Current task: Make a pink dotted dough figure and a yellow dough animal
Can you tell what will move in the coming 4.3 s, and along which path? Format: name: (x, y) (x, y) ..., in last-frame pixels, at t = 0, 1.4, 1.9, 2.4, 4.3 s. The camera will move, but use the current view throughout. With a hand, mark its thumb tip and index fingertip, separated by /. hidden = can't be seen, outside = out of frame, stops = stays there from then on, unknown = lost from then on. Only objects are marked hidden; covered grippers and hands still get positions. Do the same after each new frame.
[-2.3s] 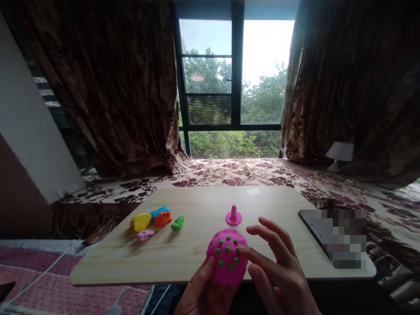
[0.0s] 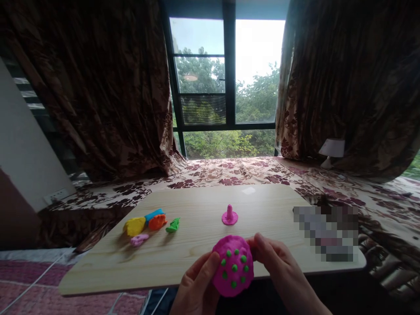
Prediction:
pink dough cap with green dots: (232, 265) (228, 197) (228, 204) (229, 204) (229, 208)
left hand: (222, 255)/(225, 248) (221, 189)/(223, 188) unknown
right hand: (253, 240)/(252, 265) (236, 191)/(233, 189) (235, 198)/(232, 199) (236, 199)/(233, 198) (236, 207)/(234, 202)

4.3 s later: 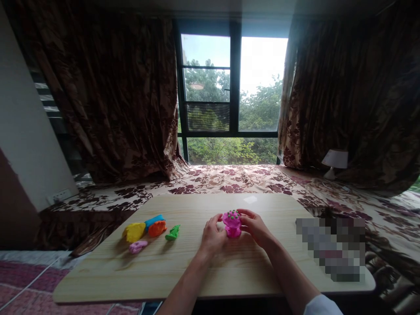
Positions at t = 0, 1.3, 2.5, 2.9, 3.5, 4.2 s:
pink dough cap with green dots: (231, 218) (234, 219) (279, 191) stops
pink dough stem with round base: (233, 231) (233, 232) (277, 198) (279, 201) stops
left hand: (223, 218)/(222, 213) (222, 219)/(221, 214) (255, 188)/(252, 185) (270, 189)/(268, 188) (274, 188)/(273, 187) (276, 194)/(275, 185)
right hand: (238, 217)/(236, 212) (248, 224)/(246, 220) (279, 190)/(278, 188) (287, 193)/(286, 192) (285, 188)/(284, 187) (286, 191)/(284, 187)

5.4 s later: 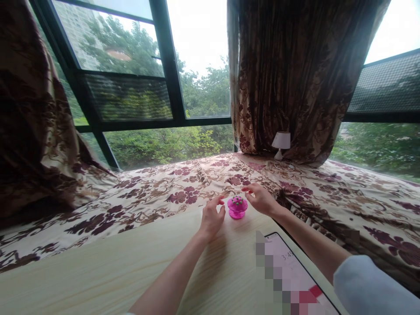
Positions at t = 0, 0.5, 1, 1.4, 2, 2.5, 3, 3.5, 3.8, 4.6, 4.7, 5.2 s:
left hand: (226, 204)/(224, 197) outside/(129, 294) unknown
right hand: (247, 194)/(241, 191) outside outside outside outside unknown

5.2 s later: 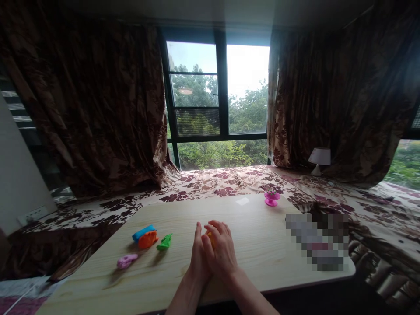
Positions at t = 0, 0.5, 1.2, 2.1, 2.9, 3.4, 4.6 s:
yellow dough lump: (209, 235) (208, 241) (207, 249) (205, 245) (227, 227) (214, 237) (218, 241)
right hand: (208, 236)/(205, 226) (213, 225)/(212, 244) (211, 231)/(210, 219) (211, 231)/(208, 233) (225, 221)/(222, 220) (220, 226)/(212, 235) (225, 225)/(217, 236)

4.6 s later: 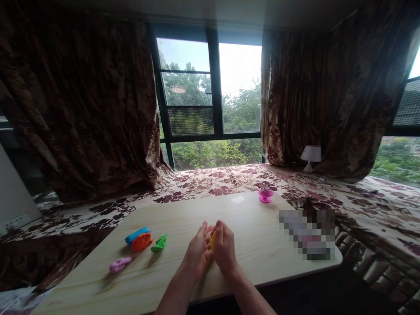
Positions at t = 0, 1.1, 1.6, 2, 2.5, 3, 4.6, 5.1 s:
yellow dough lump: (213, 241) (221, 233) (216, 232) (216, 235) (218, 235) (208, 237) (218, 235) (212, 241)
left hand: (210, 223)/(216, 224) (221, 242)/(218, 236) (218, 236)/(217, 237) (214, 231)/(215, 231) (212, 231)/(213, 232) (208, 221)/(217, 227) (204, 222)/(218, 229) (204, 224)/(220, 225)
right hand: (219, 224)/(212, 235) (228, 220)/(219, 231) (223, 222)/(217, 230) (224, 220)/(218, 230) (225, 220)/(222, 232) (213, 227)/(208, 231) (212, 232)/(209, 230) (221, 226)/(216, 244)

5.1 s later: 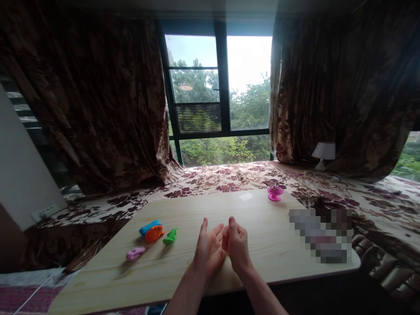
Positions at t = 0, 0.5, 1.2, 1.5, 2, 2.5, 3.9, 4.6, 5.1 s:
yellow dough lump: (221, 235) (216, 241) (213, 238) (211, 237) (209, 235) hidden (223, 240) (217, 232) (219, 231)
right hand: (230, 221)/(226, 239) (224, 220)/(217, 219) (240, 214)/(234, 229) (220, 222)/(215, 229) (219, 225)/(212, 219) (238, 217)/(230, 231) (228, 220)/(221, 234) (219, 242)/(216, 224) (225, 228)/(224, 224)

